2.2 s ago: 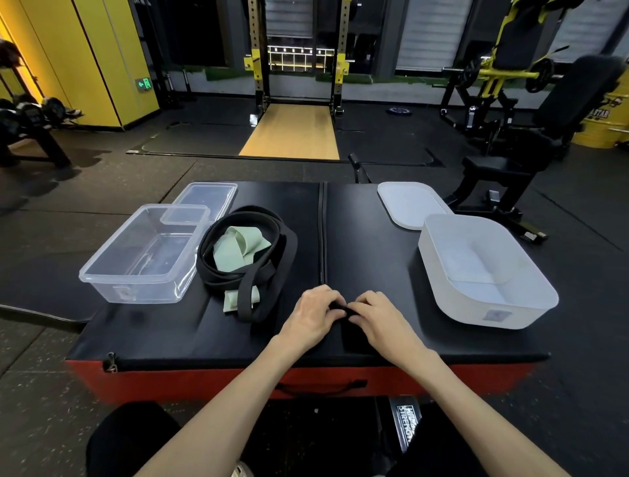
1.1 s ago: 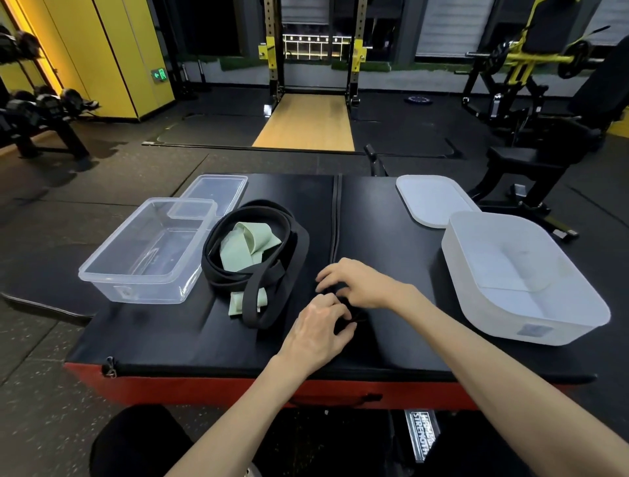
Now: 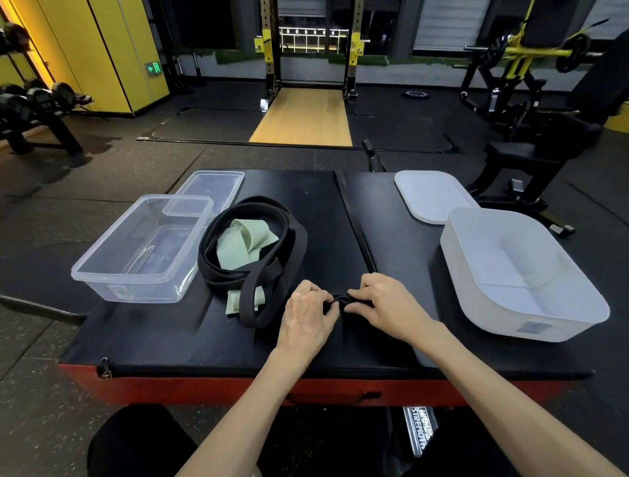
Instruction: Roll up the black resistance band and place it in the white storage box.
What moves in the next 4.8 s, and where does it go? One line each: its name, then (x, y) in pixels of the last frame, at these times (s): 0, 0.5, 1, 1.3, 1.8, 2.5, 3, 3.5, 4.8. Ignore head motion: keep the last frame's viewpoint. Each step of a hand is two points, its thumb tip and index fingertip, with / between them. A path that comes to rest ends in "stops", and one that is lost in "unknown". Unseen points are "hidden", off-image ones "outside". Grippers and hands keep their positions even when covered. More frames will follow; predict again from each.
thin black resistance band: (366, 254) (367, 253) (372, 253) (373, 253) (380, 255) (377, 258) (380, 259) stops
left hand: (337, 297)/(330, 294) (344, 299)/(342, 282) (344, 294)/(337, 286) (354, 315)/(342, 291) (348, 303)/(347, 289) (350, 315)/(348, 290) (354, 309)/(354, 293) (360, 315)/(350, 291) (358, 312)/(367, 287)
right hand: (345, 306)/(348, 294) (346, 304)/(346, 297) (352, 308)/(354, 296) (353, 305)/(353, 297) (362, 309)/(355, 293) (359, 310)/(356, 302) (367, 312)/(363, 301) (363, 316)/(356, 306) (369, 318)/(361, 308)

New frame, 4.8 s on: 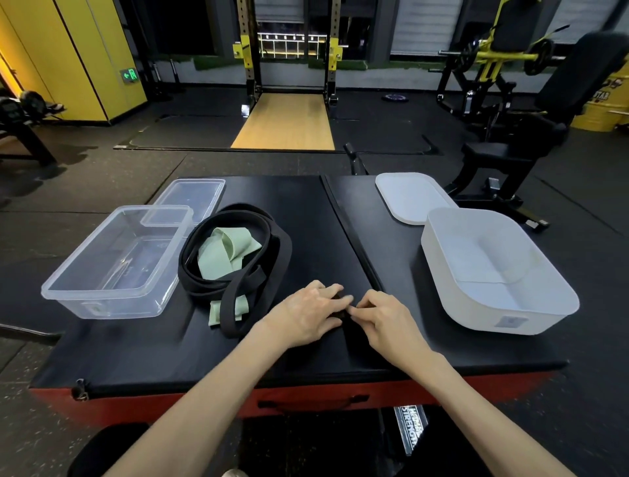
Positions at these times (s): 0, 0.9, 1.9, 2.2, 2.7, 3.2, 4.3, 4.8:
left hand: (342, 315)/(351, 290) (350, 317)/(342, 294) (346, 324)/(335, 308) (347, 319)/(344, 285) (344, 316)/(350, 297) (349, 320)/(336, 310) (354, 312)/(345, 284) (343, 318)/(348, 301)
right hand: (354, 321)/(345, 312) (360, 316)/(345, 307) (361, 319)/(349, 305) (363, 320)/(346, 308) (367, 317)/(364, 302) (357, 317)/(349, 305) (361, 324)/(347, 310) (379, 320)/(350, 307)

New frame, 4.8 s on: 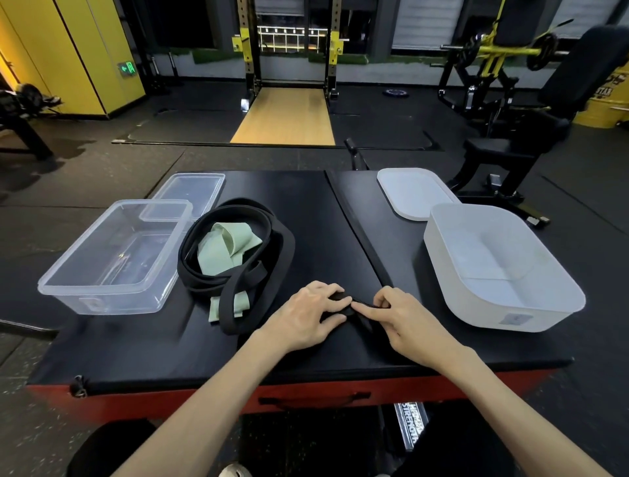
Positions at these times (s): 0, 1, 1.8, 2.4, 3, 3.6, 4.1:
left hand: (345, 315)/(351, 298) (346, 317)/(354, 296) (341, 324)/(357, 291) (358, 318)/(343, 298) (347, 327)/(356, 293) (355, 314)/(346, 287) (357, 327)/(343, 287)
right hand: (382, 317)/(352, 303) (367, 314)/(355, 301) (363, 319)/(351, 306) (363, 320)/(353, 306) (359, 315)/(348, 306) (363, 315)/(356, 301) (351, 309)/(351, 308)

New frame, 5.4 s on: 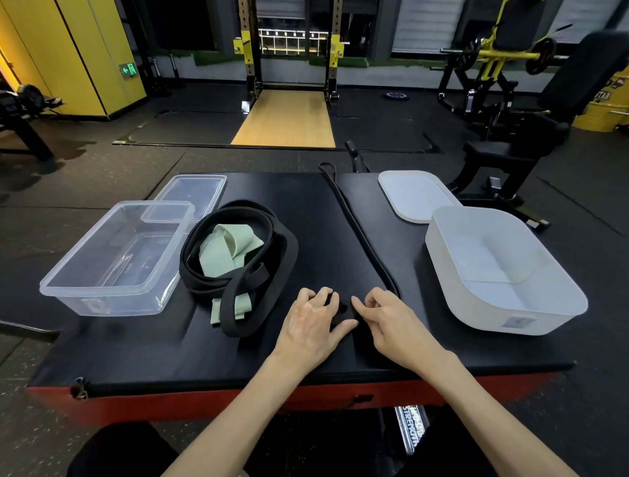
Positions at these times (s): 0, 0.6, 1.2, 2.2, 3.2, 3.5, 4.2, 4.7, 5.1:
thin black resistance band: (383, 271) (395, 267) (396, 271) (396, 275) (393, 274) (394, 274) (395, 272) (398, 273) (401, 273)
left hand: (356, 317)/(334, 306) (355, 312)/(348, 285) (344, 321)/(355, 290) (334, 292)/(338, 274) (322, 287)/(320, 293) (347, 311)/(341, 278) (355, 312)/(349, 285) (355, 323)/(356, 284) (359, 313)/(359, 281)
right hand: (367, 320)/(351, 301) (382, 320)/(374, 302) (366, 318)/(361, 305) (363, 326)/(352, 308) (342, 331)/(346, 313) (347, 327)/(350, 313) (369, 316)/(364, 300) (366, 326)/(356, 308) (381, 321)/(374, 299)

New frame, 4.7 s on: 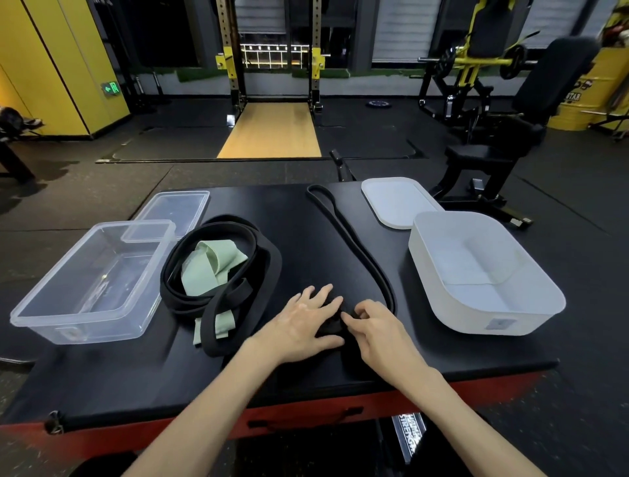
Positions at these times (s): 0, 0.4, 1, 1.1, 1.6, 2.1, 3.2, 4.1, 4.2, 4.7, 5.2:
thin black resistance band: (381, 281) (384, 280) (385, 278) (387, 279) (390, 281) (392, 285) stops
left hand: (341, 335)/(341, 294) (344, 324)/(343, 292) (345, 324)/(334, 288) (342, 330)/(341, 291) (341, 317)/(337, 284) (343, 329)/(334, 291) (340, 327)/(338, 288) (347, 314)/(334, 283) (348, 322)/(336, 287) (341, 325)/(350, 291) (327, 343)/(351, 307)
right hand: (353, 337)/(342, 319) (367, 331)/(359, 308) (358, 331)/(342, 311) (360, 331)/(342, 310) (367, 328)/(357, 307) (353, 328)/(346, 314) (352, 331)/(339, 313) (353, 322)/(350, 315) (355, 327)/(351, 319) (357, 328)/(347, 308) (352, 326)/(342, 312)

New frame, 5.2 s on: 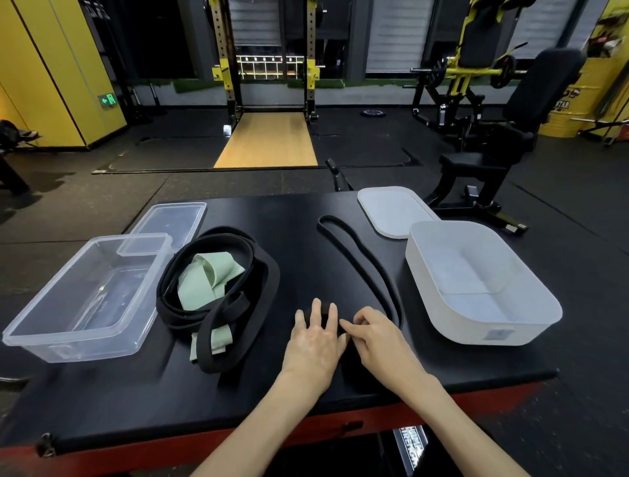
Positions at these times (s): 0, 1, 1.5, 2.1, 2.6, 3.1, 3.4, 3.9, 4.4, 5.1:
thin black resistance band: (389, 297) (386, 297) (387, 296) (387, 303) (390, 305) (394, 307) stops
left hand: (326, 356)/(350, 318) (344, 331)/(327, 294) (336, 349)/(342, 302) (340, 331)/(323, 298) (336, 348)/(337, 308) (341, 335)/(320, 305) (345, 342)/(326, 300) (339, 343)/(327, 305) (335, 352)/(331, 298) (342, 334)/(323, 297)
right hand: (350, 338)/(340, 324) (360, 350)/(345, 327) (359, 346)/(341, 328) (356, 337)/(339, 313) (365, 349)/(342, 320) (361, 350)/(347, 324) (362, 347)/(345, 324) (368, 343)/(347, 321) (361, 339)/(344, 322) (361, 340)/(346, 319)

